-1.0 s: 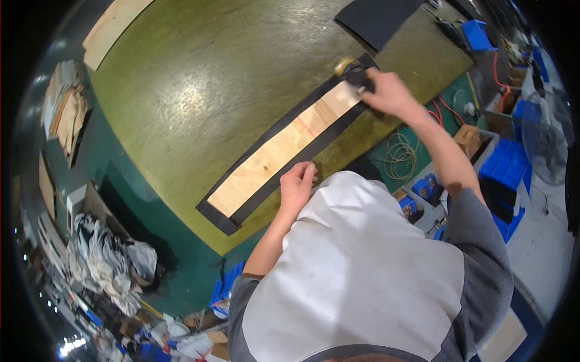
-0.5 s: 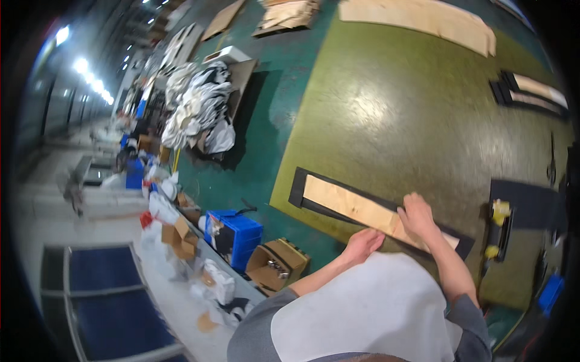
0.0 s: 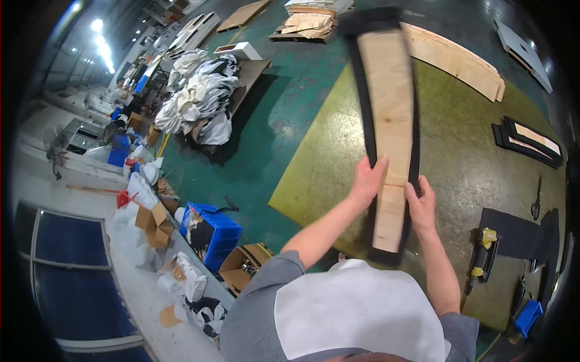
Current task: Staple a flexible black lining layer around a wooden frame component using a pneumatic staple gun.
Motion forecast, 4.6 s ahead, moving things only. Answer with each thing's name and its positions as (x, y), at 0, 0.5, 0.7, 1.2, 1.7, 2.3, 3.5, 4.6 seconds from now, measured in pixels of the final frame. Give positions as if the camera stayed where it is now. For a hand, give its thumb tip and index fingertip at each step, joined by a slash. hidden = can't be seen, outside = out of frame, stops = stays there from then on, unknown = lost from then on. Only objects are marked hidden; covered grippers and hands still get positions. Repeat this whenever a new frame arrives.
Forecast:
wooden board with black lining: (391, 140) (371, 209) (371, 214) (379, 220) (375, 216) (361, 219) (353, 215) (340, 212)
yellow and black pneumatic staple gun: (483, 255) (483, 255) (483, 255) (483, 255) (483, 255) (468, 256) (439, 195) (439, 195)
left hand: (384, 160)/(386, 155) (344, 199)/(338, 200) (346, 202)/(341, 202) (424, 216)/(424, 216) (413, 245)/(424, 227) (418, 254)/(427, 236) (276, 182)/(277, 182) (286, 199)/(291, 193)
right hand: (404, 187)/(404, 186) (437, 222)/(443, 216) (436, 221)/(439, 215) (428, 230)/(433, 221) (431, 240)/(436, 233) (455, 262)/(460, 258) (318, 190)/(318, 183) (300, 204)/(299, 202)

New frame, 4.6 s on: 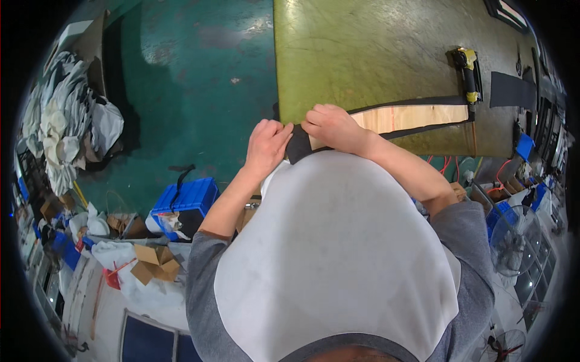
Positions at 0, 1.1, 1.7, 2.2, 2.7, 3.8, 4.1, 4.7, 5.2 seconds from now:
wooden board with black lining: (381, 120) (395, 112) (412, 106) (411, 107) (405, 102) (411, 105) (416, 102) (404, 106) (411, 107)
yellow and black pneumatic staple gun: (469, 75) (478, 69) (373, 129) (363, 132) (437, 122) (394, 119) (428, 128) (472, 108) (453, 109)
left hand: (289, 136)/(291, 126) (305, 149)/(293, 116) (343, 142)/(334, 111) (344, 145)/(336, 119) (385, 102)/(391, 90) (364, 136)/(367, 115) (389, 136)/(393, 109) (422, 120)/(431, 100) (404, 126)/(410, 106)
right hand: (315, 132)/(311, 129) (470, 76)/(475, 68) (362, 142)/(363, 141) (360, 150)/(366, 148) (427, 135)/(428, 131) (388, 139)/(388, 134) (420, 144)/(420, 135) (457, 119)/(456, 120) (442, 126)/(441, 127)

